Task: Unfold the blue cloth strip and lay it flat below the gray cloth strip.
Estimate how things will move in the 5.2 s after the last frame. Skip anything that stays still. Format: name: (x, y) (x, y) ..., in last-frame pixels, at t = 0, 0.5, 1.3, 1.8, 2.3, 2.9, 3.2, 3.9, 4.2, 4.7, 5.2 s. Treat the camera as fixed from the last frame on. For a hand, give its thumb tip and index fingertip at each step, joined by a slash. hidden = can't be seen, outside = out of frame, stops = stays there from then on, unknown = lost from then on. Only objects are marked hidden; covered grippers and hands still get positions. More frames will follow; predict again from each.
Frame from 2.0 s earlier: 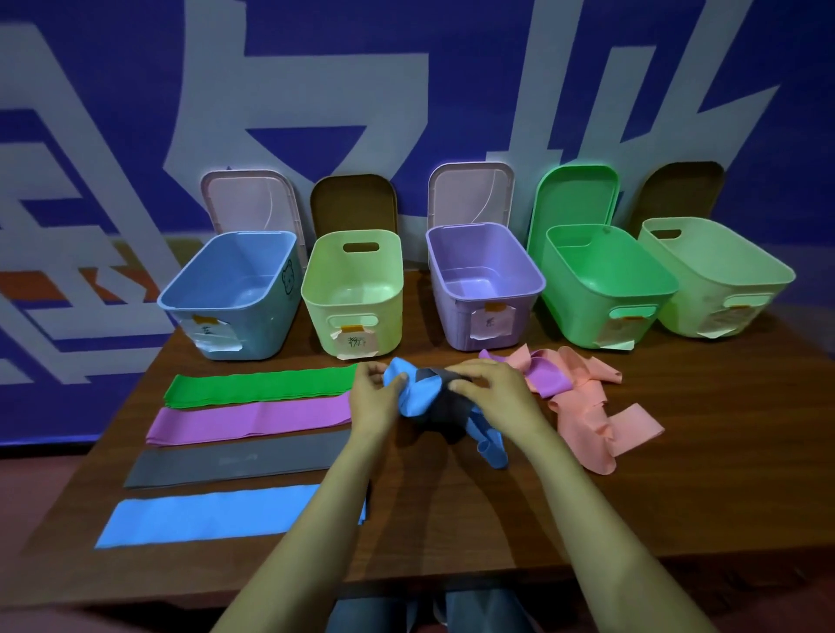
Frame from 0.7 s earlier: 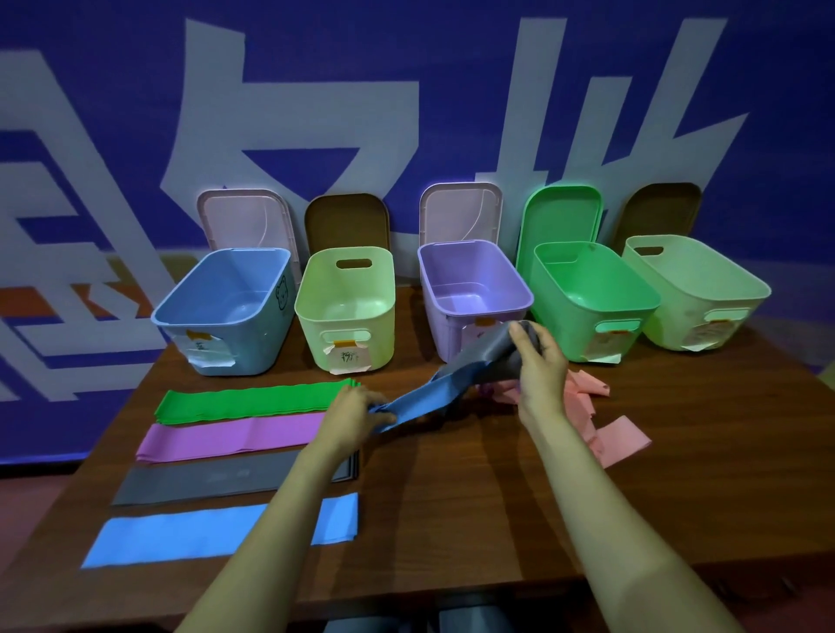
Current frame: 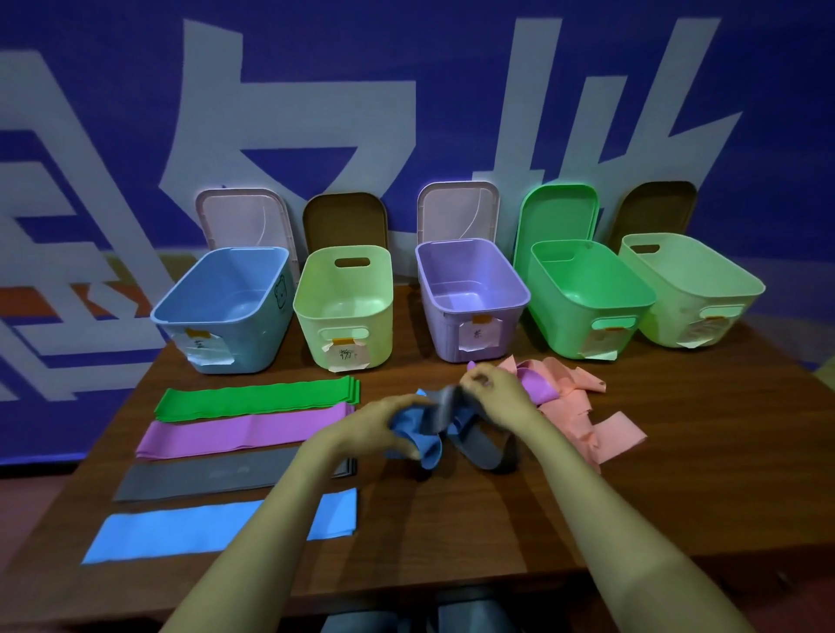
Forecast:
blue cloth strip: (420, 431) (430, 404) (445, 348) (419, 362) (445, 371) (450, 373) (444, 357) (444, 328) (452, 249) (423, 290) (340, 402)
gray cloth strip: (470, 428) (495, 377) (491, 419) (485, 417) stops
left hand: (419, 452)/(434, 404) (401, 357)/(408, 341) (417, 308)/(426, 290) (418, 306)/(425, 291) (404, 342)/(398, 328) (391, 349)/(393, 331) (412, 308)/(421, 284) (456, 270)/(428, 241) (479, 284)/(463, 261) (359, 345)/(348, 335) (239, 411)/(208, 403)
right hand: (466, 383)/(460, 385) (524, 340)/(511, 333) (506, 379)/(499, 365) (469, 327)/(460, 323) (481, 292)/(474, 285) (492, 287)/(484, 288) (462, 309)/(457, 322) (443, 223)/(444, 224) (491, 107)/(491, 115) (525, 215)/(523, 225) (451, 376)/(444, 365)

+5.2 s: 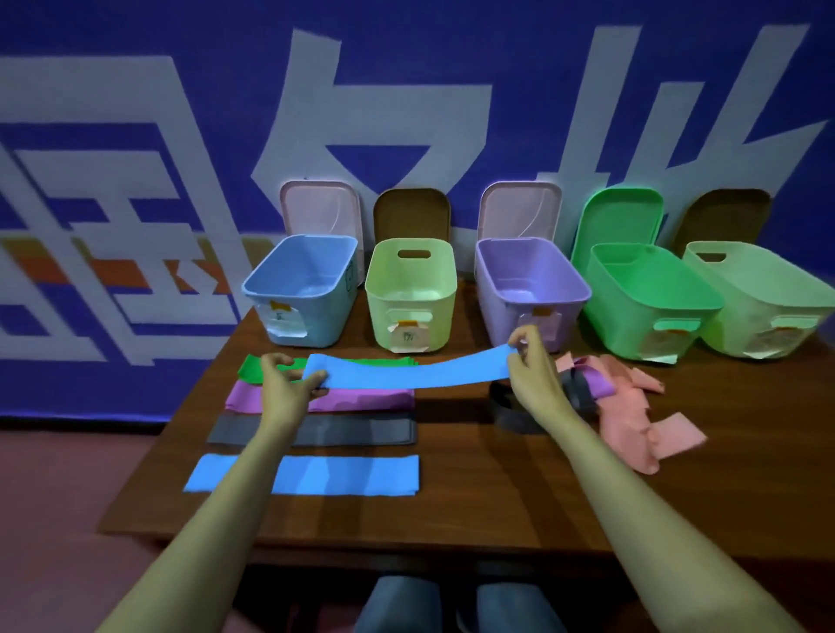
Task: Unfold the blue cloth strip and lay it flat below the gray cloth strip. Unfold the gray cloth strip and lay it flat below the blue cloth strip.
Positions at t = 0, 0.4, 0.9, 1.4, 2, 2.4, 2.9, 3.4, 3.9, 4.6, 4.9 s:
blue cloth strip: (410, 375) (327, 456) (308, 476) (314, 478) (288, 473) stops
gray cloth strip: (522, 407) (522, 407) (522, 407) (522, 407) (522, 407) (544, 401) (534, 419) (531, 434) (555, 372) (528, 249) (495, 255)
left hand: (319, 375)/(295, 365) (225, 448)/(230, 434) (196, 482)/(207, 463) (202, 492)/(205, 483) (484, 418)/(478, 394) (529, 394)/(516, 385) (507, 408)/(507, 406) (518, 425)/(512, 420) (544, 336)/(535, 326) (505, 304)/(505, 304) (451, 289)/(444, 298)
right hand: (515, 360)/(508, 348) (429, 445)/(416, 450) (410, 477)/(396, 480) (405, 481)/(400, 479) (546, 417)/(549, 398) (556, 420)/(557, 403) (551, 422)/(552, 405) (544, 405)/(552, 401) (543, 294)/(538, 287) (590, 120)/(587, 119) (590, 181)/(593, 173)

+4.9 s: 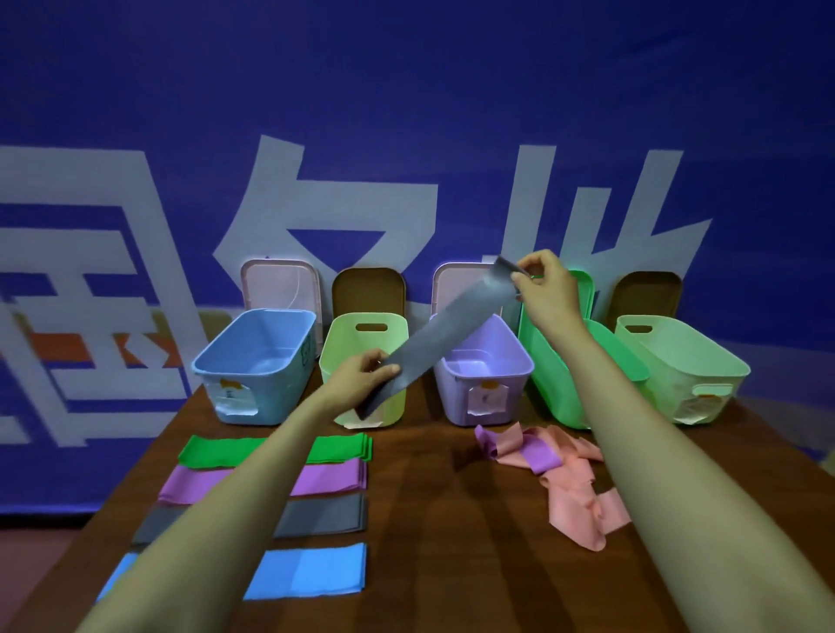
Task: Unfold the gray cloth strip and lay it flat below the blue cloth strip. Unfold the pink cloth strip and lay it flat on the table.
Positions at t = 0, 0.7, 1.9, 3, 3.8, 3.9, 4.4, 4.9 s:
gray cloth strip: (438, 337) (353, 442) (265, 521) (225, 524) stops
pink cloth strip: (538, 440) (538, 440) (538, 440) (538, 440) (512, 447) (511, 444) (483, 389) (455, 393)
purple cloth strip: (535, 453) (535, 453) (535, 453) (535, 453) (495, 445) (504, 460) (484, 420) (474, 422)
left hand: (399, 367)/(392, 376) (272, 450)/(251, 437) (156, 522)/(158, 515) (470, 480)/(460, 453) (497, 442)/(489, 436) (493, 436)/(485, 439) (476, 389)/(468, 386) (442, 373)/(443, 375)
right hand: (516, 274)/(518, 267) (452, 442)/(449, 435) (347, 513)/(349, 515) (511, 489)/(515, 457) (525, 445)/(521, 434) (524, 441)/(521, 432) (490, 378)/(491, 384) (468, 385)/(468, 380)

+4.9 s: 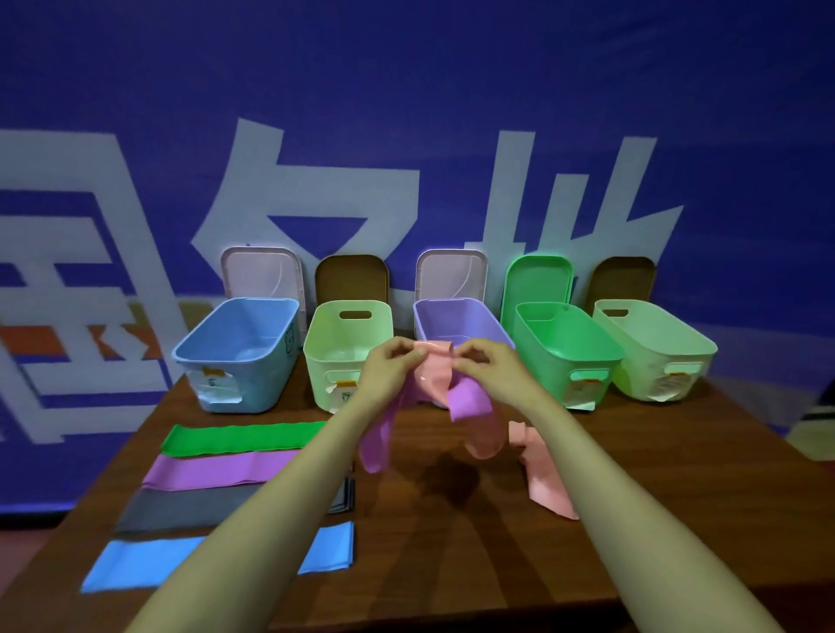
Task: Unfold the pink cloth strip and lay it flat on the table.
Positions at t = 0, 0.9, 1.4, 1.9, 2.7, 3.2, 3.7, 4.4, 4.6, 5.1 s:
pink cloth strip: (438, 372) (441, 410) (430, 405) (424, 447) (432, 382) (441, 387) (454, 379) (457, 382) (457, 372) (449, 392)
purple cloth strip: (457, 398) (456, 392) (455, 375) (437, 424) (480, 435) (460, 458) stops
left hand: (426, 353)/(426, 354) (424, 379)/(425, 389) (394, 392)/(396, 394) (383, 384)/(396, 387) (416, 353)/(421, 357) (432, 345)/(434, 348) (411, 366)/(415, 326) (387, 381)/(388, 360) (380, 369)/(382, 362) (408, 360)/(406, 373)
right hand: (451, 364)/(451, 359) (482, 370)/(466, 362) (479, 356)/(479, 358) (479, 410)/(464, 404) (481, 428)/(479, 420) (479, 370)/(468, 363) (485, 326)/(476, 325) (492, 332)/(487, 339) (496, 326)/(492, 332) (513, 334)/(506, 336)

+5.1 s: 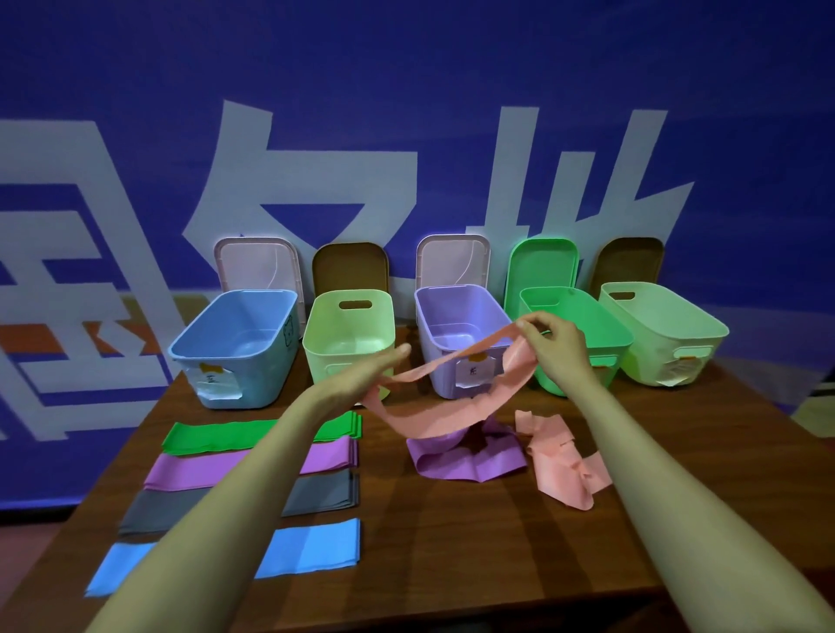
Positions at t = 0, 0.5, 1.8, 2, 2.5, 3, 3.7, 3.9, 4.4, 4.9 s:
pink cloth strip: (454, 385) (417, 396) (446, 347) (453, 330) (455, 314) (444, 367) (456, 423) (463, 427) (462, 456) (460, 398)
left hand: (411, 354)/(409, 367) (416, 362)/(423, 344) (461, 319)/(455, 306) (468, 306)/(471, 307) (440, 359)/(442, 355) (404, 393)/(400, 389) (414, 423)/(403, 421) (420, 435)/(421, 429) (413, 451)/(409, 450) (385, 382)/(387, 395)
right hand: (519, 324)/(512, 326) (464, 383)/(461, 380) (457, 279)/(443, 256) (463, 233)/(455, 216) (493, 224)/(486, 211) (534, 300)/(510, 302) (515, 413)/(505, 409) (503, 420)/(495, 416) (511, 436)/(505, 432) (537, 378)/(540, 371)

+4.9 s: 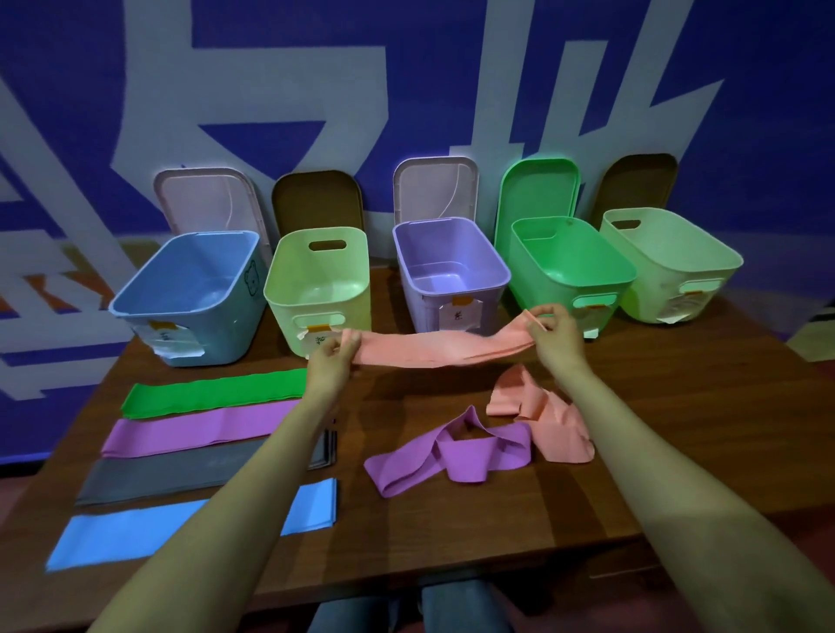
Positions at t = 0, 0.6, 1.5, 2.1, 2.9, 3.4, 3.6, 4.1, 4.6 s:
pink cloth strip: (441, 348) (433, 324) (443, 334) (489, 382) stops
tangled pink cloth strips: (544, 415) (544, 415) (544, 415) (547, 386) (522, 371) (429, 391) (435, 406) (441, 373) (441, 374)
left hand: (357, 333)/(361, 347) (355, 356)/(347, 364) (402, 375)/(395, 372) (464, 401)/(453, 388) (490, 307)/(482, 305) (414, 340)/(421, 329) (438, 353)/(447, 357) (392, 351)/(390, 356) (373, 329)/(379, 336)
right hand: (528, 322)/(531, 315) (519, 355)/(517, 347) (517, 349)/(518, 350) (559, 352)/(553, 347) (510, 292)/(502, 295) (500, 358)/(504, 351) (456, 383)/(462, 374) (501, 324)/(503, 325) (483, 368)/(486, 369)

